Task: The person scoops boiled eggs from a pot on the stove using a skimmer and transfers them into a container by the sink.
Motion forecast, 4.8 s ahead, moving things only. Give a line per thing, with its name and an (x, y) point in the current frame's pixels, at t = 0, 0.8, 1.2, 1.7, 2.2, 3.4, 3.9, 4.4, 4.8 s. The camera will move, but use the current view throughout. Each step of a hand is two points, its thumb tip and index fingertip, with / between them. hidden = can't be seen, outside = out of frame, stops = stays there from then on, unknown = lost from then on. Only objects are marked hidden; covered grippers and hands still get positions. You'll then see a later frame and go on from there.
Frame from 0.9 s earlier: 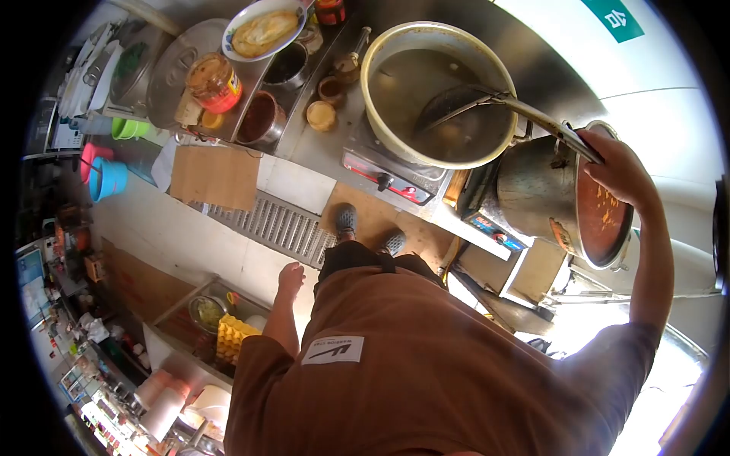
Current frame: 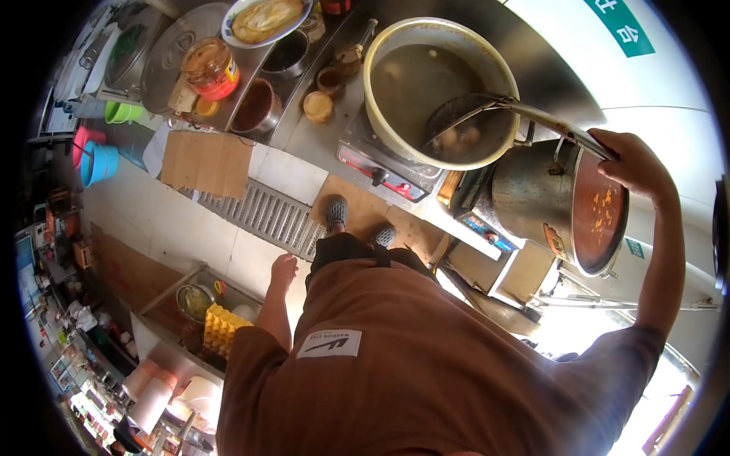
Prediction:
long-handled metal skimmer: (488, 112) (481, 117) (478, 117) (471, 120) (469, 120) (497, 127) (516, 129) (488, 130) (452, 101)
brown egg: hidden (422, 142) (414, 135) (403, 110) (407, 98) (471, 91) (495, 90) (472, 101) (432, 69)
brown egg: (448, 138) (436, 148) (429, 144) (410, 128) (405, 118) (449, 94) (474, 96) (452, 102) (414, 67)
brown egg: (470, 136) (454, 148) (449, 150) (426, 140) (419, 132) (452, 115) (477, 116) (451, 120) (413, 84)
left hand: (294, 259)/(293, 255) (291, 253)/(291, 250) (292, 251)/(291, 248) (290, 247)/(289, 244) (290, 248)/(289, 244) (294, 220)/(291, 213) (295, 228)/(292, 219) (284, 246)/(282, 241) (245, 204)/(246, 208)
right hand: (608, 167)/(592, 141) (597, 188)/(585, 173) (582, 204)/(578, 201) (557, 216)/(542, 215) (544, 224)/(526, 223) (528, 240)/(508, 234) (537, 244)/(518, 236) (503, 218)/(486, 219) (447, 177)/(433, 179)

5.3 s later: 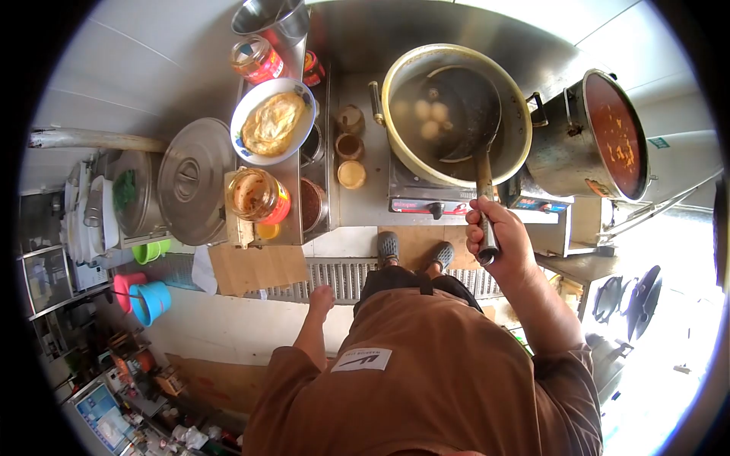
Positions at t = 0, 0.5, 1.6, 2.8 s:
long-handled metal skimmer: (479, 139) (468, 141) (547, 121) (549, 155)
brown egg: (450, 116) (438, 115) (518, 86) hidden
brown egg: (434, 115) (421, 107) (502, 73) hidden
brown egg: (439, 134) (424, 130) (507, 104) hidden
white egg: (401, 108) (395, 119) (449, 86) (392, 124)
left hand: (331, 290)/(333, 291) (330, 287)/(331, 285) (358, 280)/(357, 278) (490, 120)/(496, 114)

